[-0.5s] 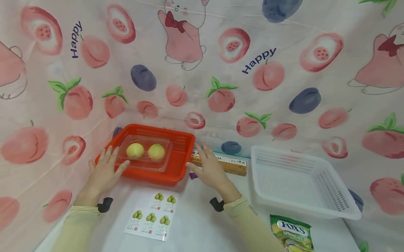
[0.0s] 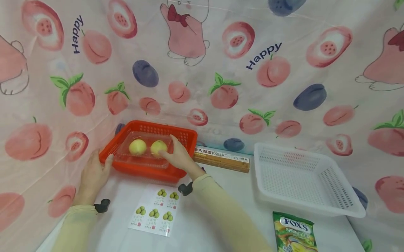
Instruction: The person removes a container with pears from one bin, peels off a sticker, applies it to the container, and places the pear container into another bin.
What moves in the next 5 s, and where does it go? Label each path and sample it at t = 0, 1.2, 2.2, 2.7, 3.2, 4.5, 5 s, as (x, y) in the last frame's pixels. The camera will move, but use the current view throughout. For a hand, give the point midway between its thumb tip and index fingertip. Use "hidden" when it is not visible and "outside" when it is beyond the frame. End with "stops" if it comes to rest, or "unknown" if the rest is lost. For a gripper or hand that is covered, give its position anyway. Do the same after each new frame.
clear plastic container with two pears: (146, 149) (146, 149) (149, 141) (175, 136) (215, 156) (226, 209) (224, 204)
right hand: (167, 143) (165, 152) (171, 143) (201, 138) (244, 162) (253, 211) (251, 210)

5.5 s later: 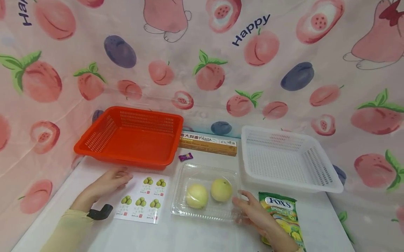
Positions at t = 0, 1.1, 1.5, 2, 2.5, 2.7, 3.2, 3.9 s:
white sheet of pear stickers: (142, 197) (142, 197) (141, 201) (143, 204) (147, 203) (146, 209) (146, 213) (151, 210)
pear label sticker: (146, 185) (146, 185) (144, 187) (144, 190) (150, 190) (152, 193) stops
left hand: (132, 172) (142, 175) (136, 178) (131, 180) (134, 182) (137, 183) (142, 185) (144, 184)
right hand: (237, 193) (243, 182) (238, 180) (194, 179) (166, 183) (162, 184) (157, 187) (158, 188)

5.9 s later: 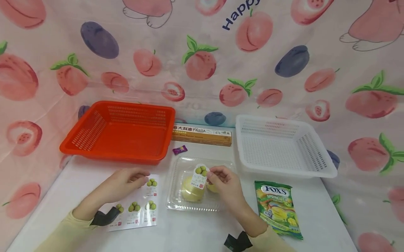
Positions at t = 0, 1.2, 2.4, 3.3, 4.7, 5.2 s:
left hand: (151, 177) (202, 171) (202, 174) (176, 170) (177, 180) (175, 181)
right hand: (209, 173) (214, 171) (211, 170) (255, 164) (330, 162) (330, 162)

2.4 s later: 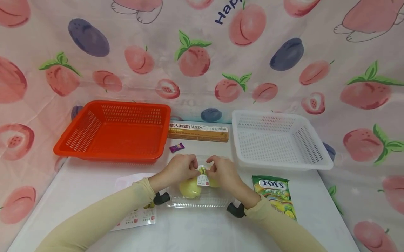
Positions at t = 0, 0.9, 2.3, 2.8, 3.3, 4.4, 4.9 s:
clear plastic container with two pears: (201, 183) (201, 183) (201, 181) (200, 181) (208, 162) (279, 138) (276, 141)
pear label sticker: (203, 175) (203, 175) (203, 175) (202, 174) (212, 153) (284, 126) (280, 131)
left hand: (199, 172) (173, 168) (174, 179) (172, 179) (176, 159) (257, 129) (260, 136)
right hand: (208, 168) (252, 159) (325, 155) stops

